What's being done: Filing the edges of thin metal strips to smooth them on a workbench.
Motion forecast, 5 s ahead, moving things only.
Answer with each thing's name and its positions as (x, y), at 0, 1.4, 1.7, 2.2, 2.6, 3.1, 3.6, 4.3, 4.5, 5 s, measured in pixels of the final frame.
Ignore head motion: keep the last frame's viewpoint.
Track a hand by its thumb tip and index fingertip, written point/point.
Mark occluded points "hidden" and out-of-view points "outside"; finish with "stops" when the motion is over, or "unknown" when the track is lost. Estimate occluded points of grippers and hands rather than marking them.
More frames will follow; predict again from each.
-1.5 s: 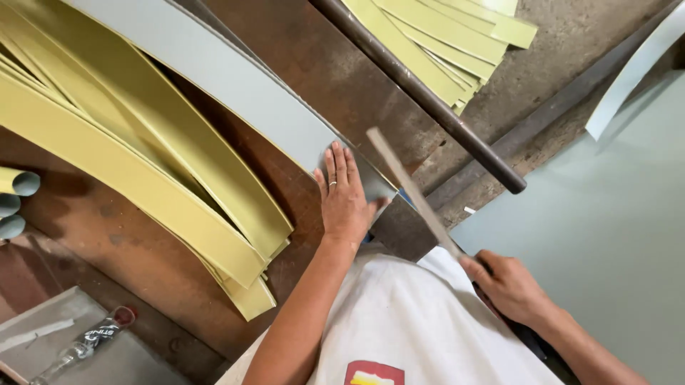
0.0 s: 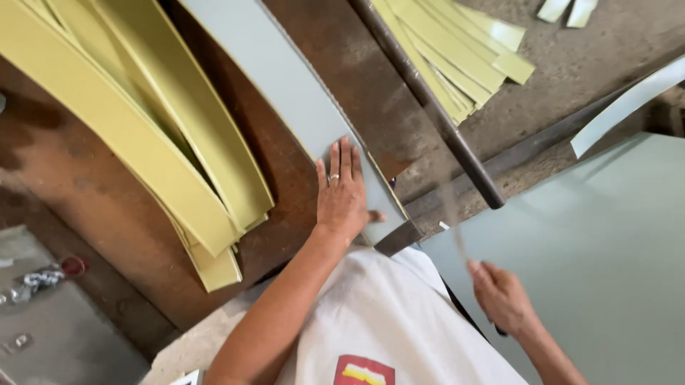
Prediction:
curved grey metal strip: (273, 70) (271, 71) (279, 63) (239, 38) (241, 39) (246, 37) (236, 35) (298, 123) (300, 120) (296, 107)
flat metal file with black handle: (454, 219) (424, 179) (394, 170) (379, 183) (385, 157) (413, 174) (438, 176) (423, 195) (420, 198) (393, 225)
left hand: (384, 222)/(350, 147) (374, 206)/(335, 128) (371, 200)/(333, 124) (366, 187)/(318, 99) (359, 189)/(317, 104) (399, 247)/(367, 173) (355, 158)/(347, 141) (371, 203)/(329, 124) (375, 206)/(334, 121) (374, 209)/(343, 121)
right hand: (463, 273)/(469, 298) (440, 220)/(437, 228) (422, 209)/(426, 231) (398, 215)/(401, 237) (406, 201)/(399, 222) (421, 235)/(424, 253) (433, 248)/(435, 254) (422, 264)/(428, 274) (417, 264)/(422, 273) (407, 283)/(411, 295)

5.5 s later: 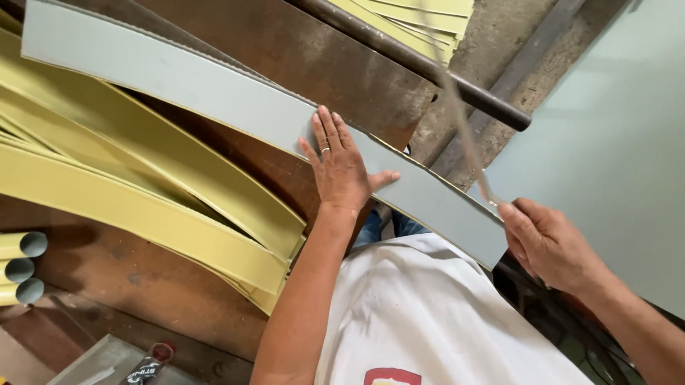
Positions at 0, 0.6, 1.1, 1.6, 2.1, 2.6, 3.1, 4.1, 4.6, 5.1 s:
curved grey metal strip: (280, 118) (299, 125) (289, 121) (304, 131) (352, 167) (361, 165) (355, 168) (365, 163) (370, 171) (374, 173)
flat metal file with black handle: (469, 144) (422, 165) (424, 131) (450, 128) (523, 195) (510, 157) (432, 193) (465, 95) (403, 145) (437, 101)
left hand: (401, 180)/(332, 112) (383, 178)/(312, 112) (380, 173)/(305, 112) (382, 171)/(305, 111) (400, 187)/(328, 123) (403, 193)/(333, 129) (401, 193)/(333, 129) (379, 168)/(299, 107) (376, 166)/(301, 107) (362, 159)/(286, 100)
right hand: (509, 212)/(518, 239) (474, 221)/(493, 236) (465, 180)/(477, 205) (447, 196)/(486, 197) (504, 249)/(523, 264) (525, 235)/(534, 259) (477, 248)/(499, 272) (501, 148)/(502, 182) (462, 162)/(460, 175) (476, 145)/(486, 174)

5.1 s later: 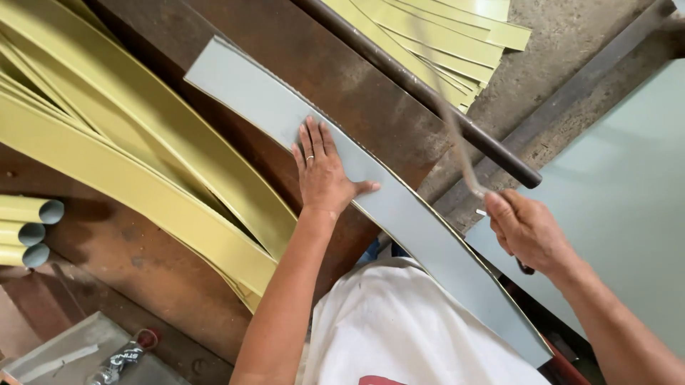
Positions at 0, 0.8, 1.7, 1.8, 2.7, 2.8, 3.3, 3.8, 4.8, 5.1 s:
curved grey metal strip: (391, 205) (399, 204) (415, 242) (434, 260) (462, 262) (465, 263) (465, 267) (468, 262) (456, 253) (458, 254)
flat metal file with black handle: (460, 150) (412, 154) (521, 235) (543, 253) (442, 208) (507, 182) (433, 211) (441, 204) (413, 175) (476, 95)
left hand: (381, 191)/(319, 123) (383, 187)/(320, 119) (382, 205)/(318, 136) (392, 203)/(327, 134) (420, 219)/(361, 145) (419, 219)/(361, 146) (420, 218)/(365, 145) (411, 207)/(347, 137) (402, 204)/(346, 135) (398, 197)/(336, 130)
right hand: (491, 197)/(495, 224) (437, 201)/(441, 209) (491, 291)/(511, 306) (508, 308)/(525, 322) (486, 272)/(505, 297) (508, 248)/(511, 282) (479, 260)/(495, 277) (488, 245)/(502, 260) (459, 207)/(484, 223) (491, 157)/(490, 183)

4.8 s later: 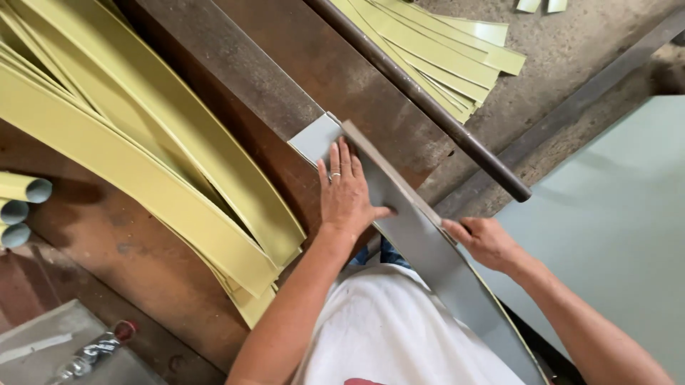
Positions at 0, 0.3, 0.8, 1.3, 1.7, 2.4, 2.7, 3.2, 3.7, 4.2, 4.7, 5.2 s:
curved grey metal strip: (441, 267) (442, 268) (438, 262) (438, 268) (392, 209) (259, 110) (274, 115) (269, 107) (279, 107) (271, 107) (265, 112) (268, 116)
flat metal file with black handle: (405, 190) (471, 122) (399, 177) (469, 192) (412, 126) (390, 222) (446, 227) (426, 218) (450, 236) (415, 221) (381, 199) (390, 173)
left hand: (393, 216)/(348, 144) (390, 208)/(338, 137) (388, 210)/(338, 138) (391, 209)/(339, 138) (419, 286)/(418, 269) (314, 153)/(320, 173) (300, 143)/(306, 164) (297, 142)/(303, 160) (300, 141)/(303, 164) (303, 144)/(305, 165) (313, 161)/(312, 175) (315, 159)/(317, 176)
right hand: (446, 224)/(466, 243) (480, 181)/(476, 205) (436, 207)/(443, 210) (464, 259)/(495, 263) (417, 207)/(440, 210) (426, 290)/(447, 295) (465, 289)/(471, 296) (452, 282)/(475, 298) (457, 297)/(474, 301) (442, 285)/(468, 301) (417, 257)/(442, 266) (420, 263)/(443, 274)

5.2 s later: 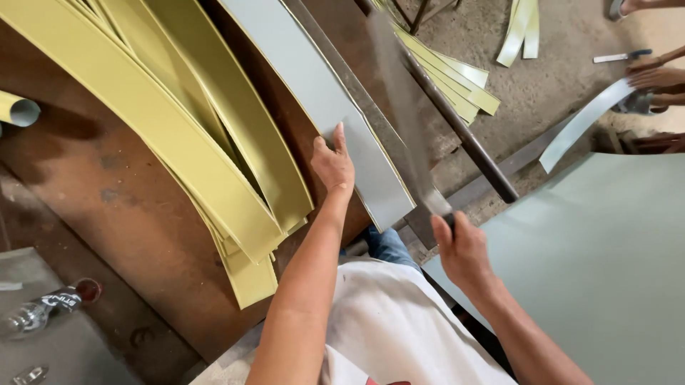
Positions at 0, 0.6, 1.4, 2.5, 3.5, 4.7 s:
curved grey metal strip: (305, 77) (317, 67) (324, 71) (330, 81) (319, 88) (325, 101)
flat metal file with black handle: (412, 139) (436, 156) (432, 157) (431, 151) (456, 166) (403, 141)
left hand: (341, 124)/(334, 144) (364, 122)/(321, 120) (390, 157)/(358, 107) (394, 161)/(357, 106) (362, 162)/(354, 165) (391, 197)/(379, 202)
right hand: (431, 220)/(448, 233) (460, 221)/(471, 249) (478, 195)/(488, 220) (465, 209)/(477, 221) (453, 247)/(463, 254) (424, 208)/(444, 220)

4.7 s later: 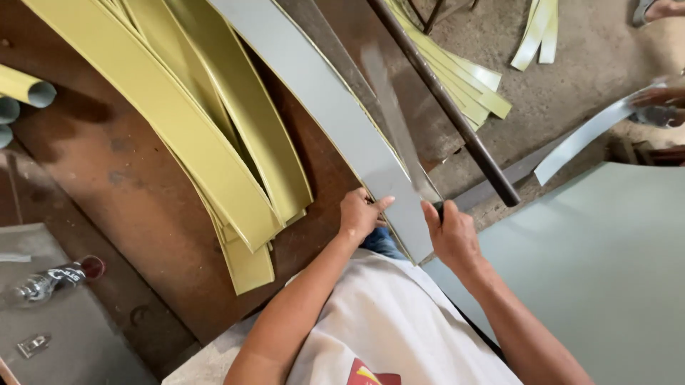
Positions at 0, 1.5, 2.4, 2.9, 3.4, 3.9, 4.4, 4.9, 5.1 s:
curved grey metal strip: (326, 102) (340, 126) (345, 143) (366, 163) (379, 187) (382, 187) (383, 189) (380, 186) (380, 183)
flat metal file with black handle: (405, 144) (404, 165) (396, 156) (412, 149) (395, 175) (394, 110) (375, 130) (362, 68) (351, 93)
left hand: (390, 200)/(379, 204) (372, 173)/(362, 177) (347, 142)/(340, 149) (361, 165)/(345, 172) (341, 136)/(297, 78) (341, 135)/(300, 79) (335, 121)/(286, 64) stops
right hand: (423, 212)/(443, 225) (427, 221)/(449, 234) (425, 208)/(439, 217) (428, 217)/(446, 233) (417, 233)/(440, 249) (416, 184)/(436, 199) (401, 184)/(426, 201) (378, 136)/(400, 150) (379, 144)/(401, 156)

